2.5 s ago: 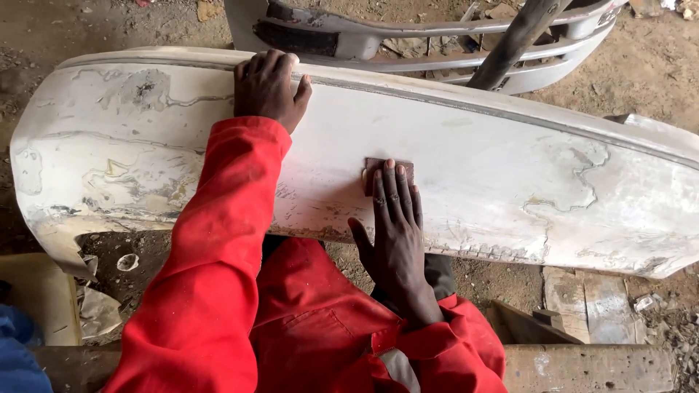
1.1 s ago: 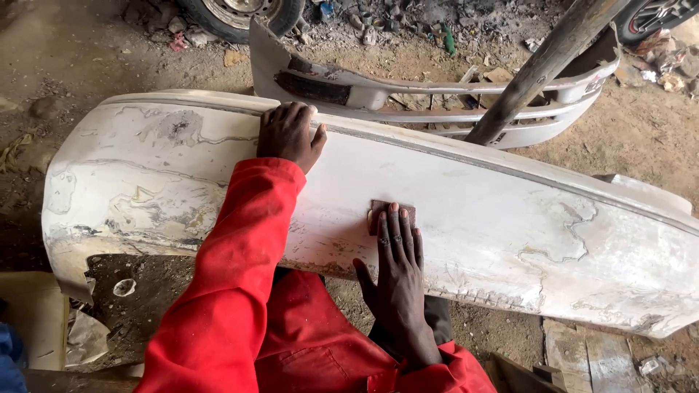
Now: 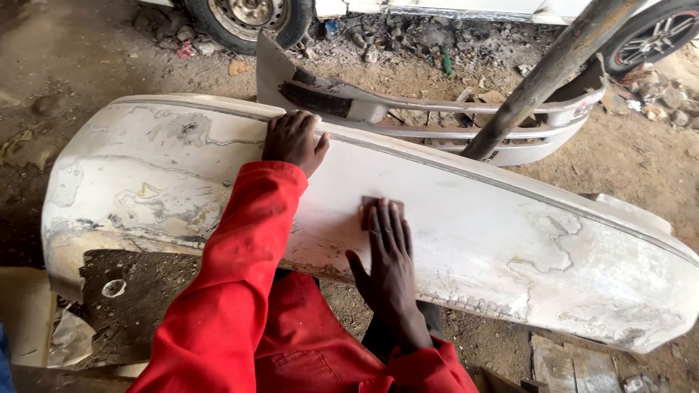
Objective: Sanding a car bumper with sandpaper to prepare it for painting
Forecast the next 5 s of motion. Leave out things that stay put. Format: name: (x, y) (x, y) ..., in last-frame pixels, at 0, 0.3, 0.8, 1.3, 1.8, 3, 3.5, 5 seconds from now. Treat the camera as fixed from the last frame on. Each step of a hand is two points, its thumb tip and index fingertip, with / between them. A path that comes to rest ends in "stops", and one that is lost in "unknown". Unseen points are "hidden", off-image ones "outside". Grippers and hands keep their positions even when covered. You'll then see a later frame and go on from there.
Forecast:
folded reddish-brown sandpaper: (381, 213) (356, 192) (365, 191) (354, 194) (349, 193) (382, 198) (379, 182) (269, 157)
left hand: (324, 137)/(316, 128) (318, 137)/(312, 122) (328, 137)/(321, 122) (376, 227)/(382, 192) (383, 235)/(382, 198) (421, 248)/(416, 204) (408, 231)/(398, 182) (317, 182)/(286, 154)
right hand: (347, 251)/(371, 208) (325, 229)/(349, 184) (482, 160)/(502, 146) (468, 167)/(472, 168) (469, 170)/(475, 165) (473, 166)/(476, 163) (472, 164)/(475, 161) (479, 162)/(479, 158)

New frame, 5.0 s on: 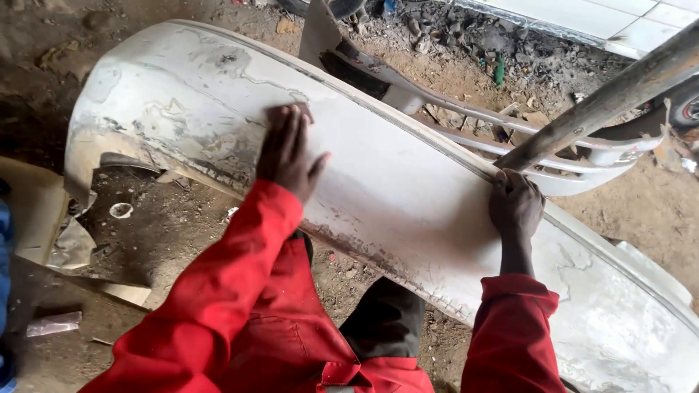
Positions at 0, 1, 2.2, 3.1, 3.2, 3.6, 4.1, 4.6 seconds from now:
folded reddish-brown sandpaper: (289, 117) (282, 161) (270, 162) (315, 194) (276, 162) (344, 191) (353, 196) (297, 133)
left hand: (330, 153)/(306, 115) (326, 208)/(299, 165) (323, 208)/(286, 167) (359, 248)/(332, 203) (328, 208)/(292, 167) (377, 256)/(361, 205) (382, 259)/(371, 210) (341, 175)/(317, 134)

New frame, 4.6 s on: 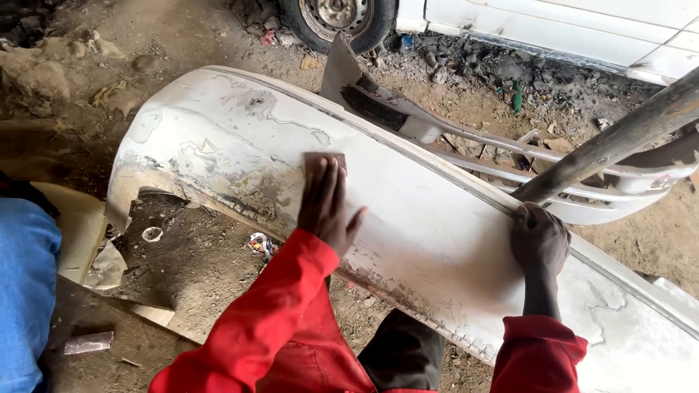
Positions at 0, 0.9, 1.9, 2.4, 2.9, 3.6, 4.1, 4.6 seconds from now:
folded reddish-brown sandpaper: (324, 167) (319, 128) (364, 152) (364, 152) (366, 146) stops
left hand: (366, 207)/(343, 169) (345, 154)/(335, 121) (397, 187)/(382, 148) (400, 183)/(380, 149) (404, 176)/(383, 145) (404, 177)/(384, 146) stops

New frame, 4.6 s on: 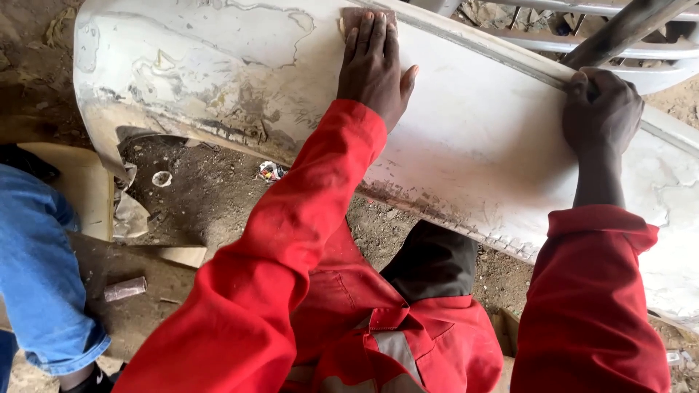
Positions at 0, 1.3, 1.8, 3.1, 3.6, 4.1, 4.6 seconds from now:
folded reddish-brown sandpaper: (368, 23) (363, 29) (305, 4) (395, 32) (369, 26) (485, 122) (435, 77)
left hand: (414, 67)/(391, 22) (386, 75)/(387, 31) (329, 31)/outside (433, 71)/(415, 33) (406, 64)/(388, 26) (498, 184)/(503, 134) (454, 140)/(456, 88)
right hand: (581, 76)/(578, 72) (575, 82)/(574, 74) (573, 84)/(578, 77) (567, 83)/(570, 77) stops

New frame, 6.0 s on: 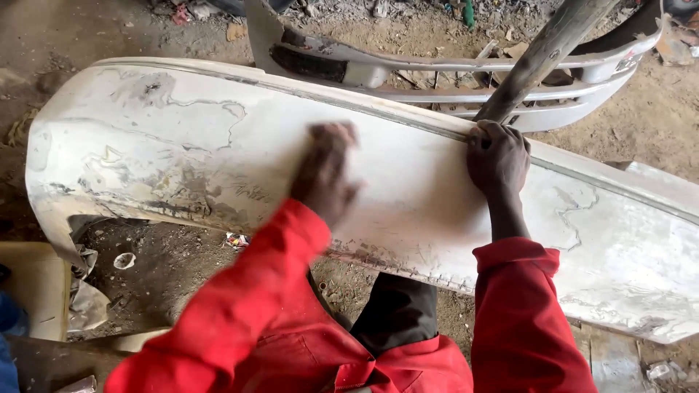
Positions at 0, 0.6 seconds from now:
folded reddish-brown sandpaper: (332, 135) (331, 164)
left hand: (365, 178)/(350, 132) (365, 213)/(338, 164)

